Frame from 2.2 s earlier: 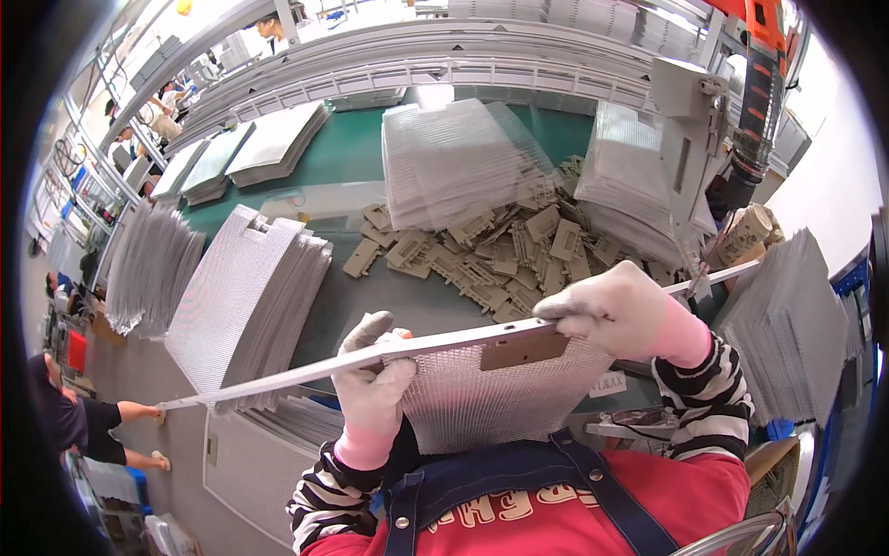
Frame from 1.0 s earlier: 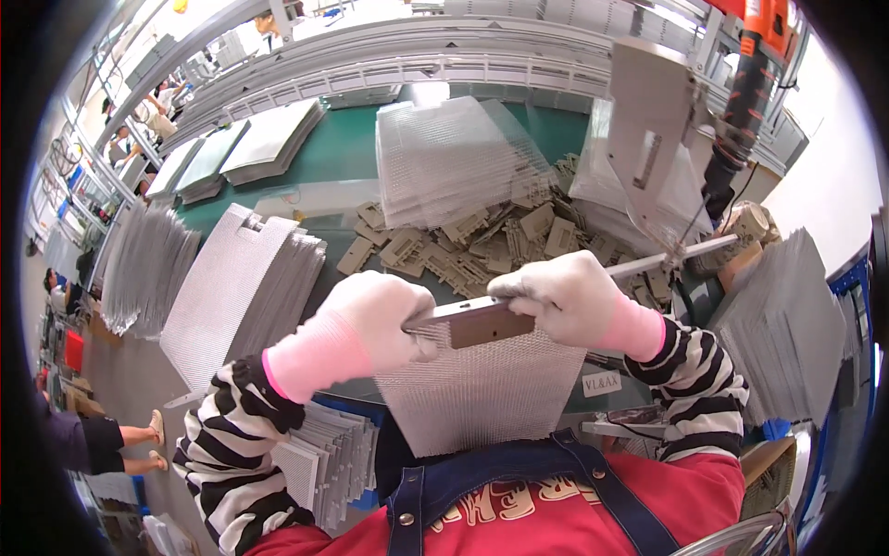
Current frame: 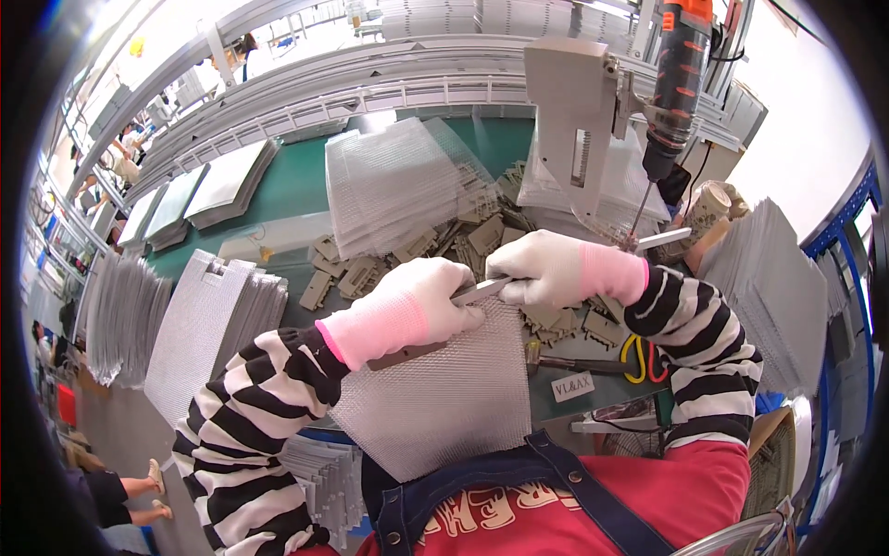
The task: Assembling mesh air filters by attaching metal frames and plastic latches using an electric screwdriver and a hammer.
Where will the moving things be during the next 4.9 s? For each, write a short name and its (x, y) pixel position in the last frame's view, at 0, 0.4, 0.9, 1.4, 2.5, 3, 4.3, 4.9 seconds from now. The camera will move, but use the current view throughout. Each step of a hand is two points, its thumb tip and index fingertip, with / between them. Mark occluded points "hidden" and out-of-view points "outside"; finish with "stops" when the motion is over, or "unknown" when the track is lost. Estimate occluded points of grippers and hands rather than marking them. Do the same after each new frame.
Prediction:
metal mesh filter with frame and latch: (438, 389) (430, 389) (433, 397) (431, 398) (423, 405) (451, 384) (439, 372) (443, 357)
left hand: (479, 320)/(453, 305) (458, 323)/(447, 315) (462, 338)/(442, 315) (377, 374)/(341, 360) (287, 376)/(283, 369) (340, 331)/(342, 329) (342, 334)/(342, 338) (362, 342)/(363, 344)
right hand: (512, 300)/(507, 291) (511, 296)/(506, 286) (516, 325)/(503, 297) (500, 306)/(494, 288) (544, 381)/(532, 371) (558, 373)/(555, 366) (559, 359)/(552, 349) (566, 349)/(556, 342)

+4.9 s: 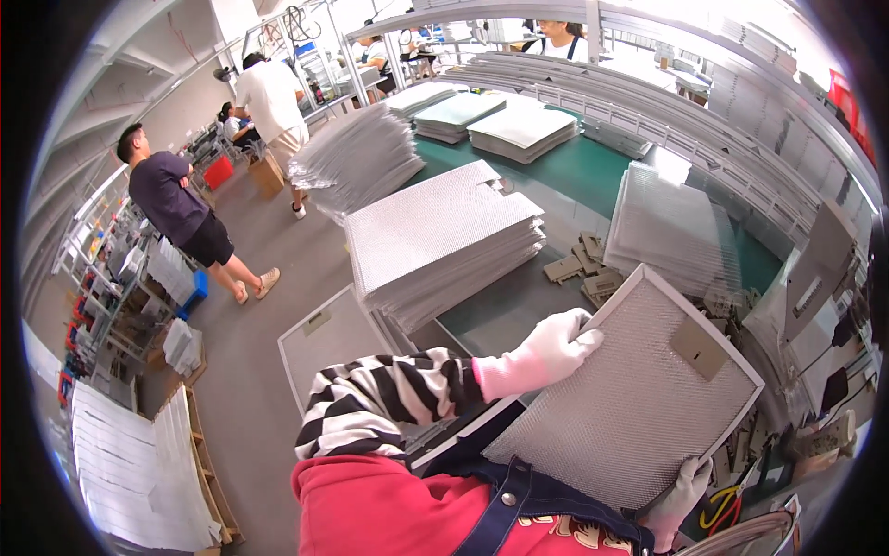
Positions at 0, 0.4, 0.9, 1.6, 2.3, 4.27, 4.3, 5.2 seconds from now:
metal mesh filter with frame and latch: (632, 393) (626, 397) (626, 400) (703, 264) (716, 292) (593, 438) stops
left hand: (601, 336)/(592, 337) (578, 360)/(569, 359) (534, 409)/(536, 404) (534, 321)/(538, 289) (553, 322)/(564, 304) (599, 382)/(605, 365) (603, 388)/(615, 373) (611, 391)/(598, 366)
right hand: (699, 456)/(694, 447) (692, 453)/(691, 446) (689, 460)/(689, 451) (709, 421)/(717, 398) (714, 433)/(719, 416) (676, 434)/(662, 412) (674, 437)/(659, 413) (675, 424)/(671, 405)

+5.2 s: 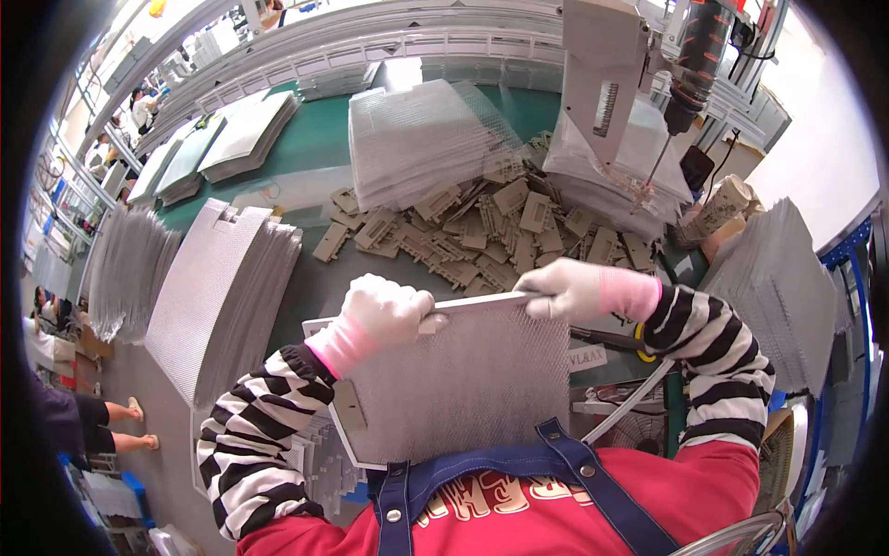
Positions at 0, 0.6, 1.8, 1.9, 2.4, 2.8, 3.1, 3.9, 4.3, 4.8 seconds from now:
metal mesh filter with frame and latch: (458, 379) (457, 378) (467, 377) (463, 382) (465, 373) (460, 381) (459, 377) (460, 380) (455, 384) (440, 378)
left hand: (441, 325)/(410, 312) (468, 324)/(473, 313) (485, 315)/(483, 290) (478, 316)/(477, 291) (493, 308)/(494, 296) (498, 317)/(489, 302) (499, 313)/(495, 291) (484, 319)/(483, 290) (470, 308)/(476, 297) (415, 353)/(410, 329)
right hand: (528, 311)/(512, 295) (521, 311)/(511, 303) (546, 309)/(553, 291) (535, 309)/(548, 293) (534, 300)/(529, 291) (528, 309)/(540, 308) (532, 288)/(527, 289) (532, 309)/(531, 317) (526, 305)/(529, 273) (605, 415)/(595, 412)

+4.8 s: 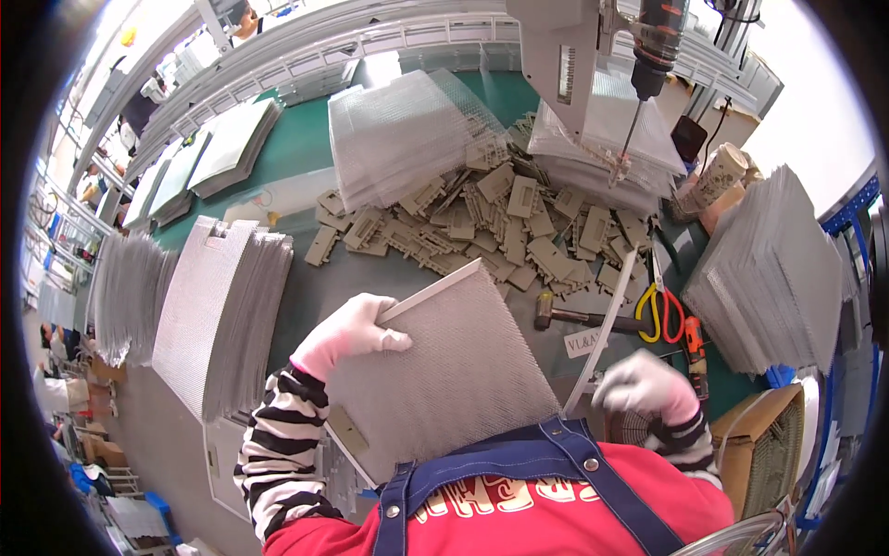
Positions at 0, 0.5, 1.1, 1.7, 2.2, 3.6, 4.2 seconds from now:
metal mesh filter with frame and latch: (438, 373) (512, 246) (458, 317) (510, 313) (527, 314) (522, 345) (447, 236)
left hand: (411, 348)/(406, 324) (396, 267)/(373, 230) (354, 281)/(363, 266) (395, 236)/(408, 194) (392, 165)/(417, 164) (488, 285)/(479, 259) (505, 247)/(419, 100)
right hand: (607, 402)/(598, 399) (648, 327)/(643, 273) (545, 278)/(535, 261) (597, 244)/(594, 212) (616, 261)/(614, 230) (513, 299)/(504, 286) (490, 266)/(496, 243)

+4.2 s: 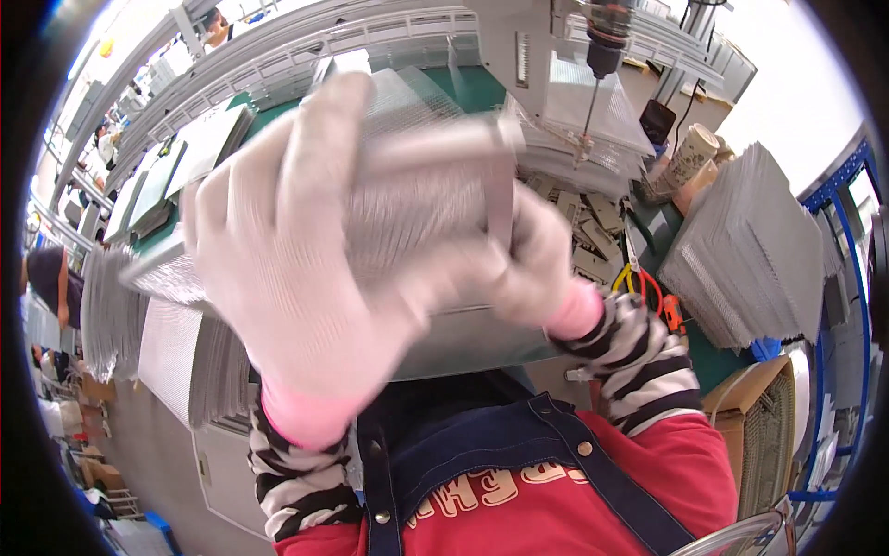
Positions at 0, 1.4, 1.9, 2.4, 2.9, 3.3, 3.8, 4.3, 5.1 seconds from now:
metal mesh filter with frame and latch: (403, 222) (344, 257) (345, 257) (341, 256) (392, 245) (377, 246) (382, 248) (366, 256) (347, 268)
orange and black electric screwdriver with screw feeder: (608, 25) (608, 25) (608, 25) (608, 25) outside outside (572, 42) (612, 39) (661, 50)
small hammer with black and yellow handle: hidden (520, 192) (524, 194) (531, 295) (555, 304) stops
left hand: (459, 228)/(364, 92) (497, 274)/(453, 221) (494, 239)/(459, 217) (491, 251)/(466, 210) (541, 240)/(536, 234) (536, 239)/(529, 241) (540, 251)/(534, 252) (542, 260)/(532, 259) (163, 283)/(174, 248)
right hand: (449, 251)/(456, 229) (538, 216)/(508, 195) (542, 211)/(501, 188) (530, 294)/(517, 273) outside unknown

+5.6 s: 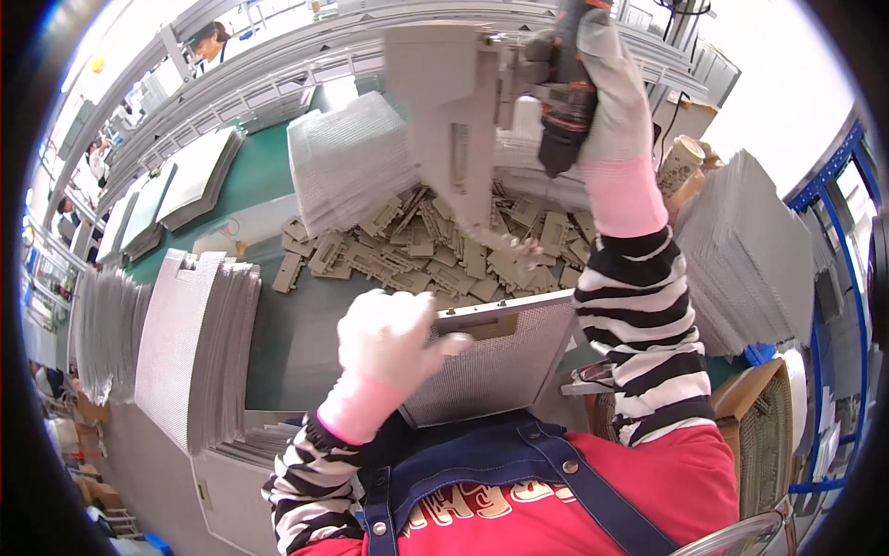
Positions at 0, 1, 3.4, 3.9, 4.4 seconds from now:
metal mesh filter with frame and latch: (479, 364) (501, 377) (275, 521) (223, 486) hidden
orange and black electric screwdriver with screw feeder: (572, 81) (545, 131) hidden (616, 8) (616, 8)
notched metal mesh sheet: (174, 341) (174, 341) (174, 341) (193, 318) (104, 333)
left hand: (450, 334)/(420, 318) (518, 352)/(492, 333) outside (229, 249)/(201, 232) (145, 266)/(107, 234)
right hand: (608, 26)/(557, 23) (559, 7)/(524, 2) (604, 90)/(599, 81) (660, 134)/(664, 132) (655, 147)/(659, 143)

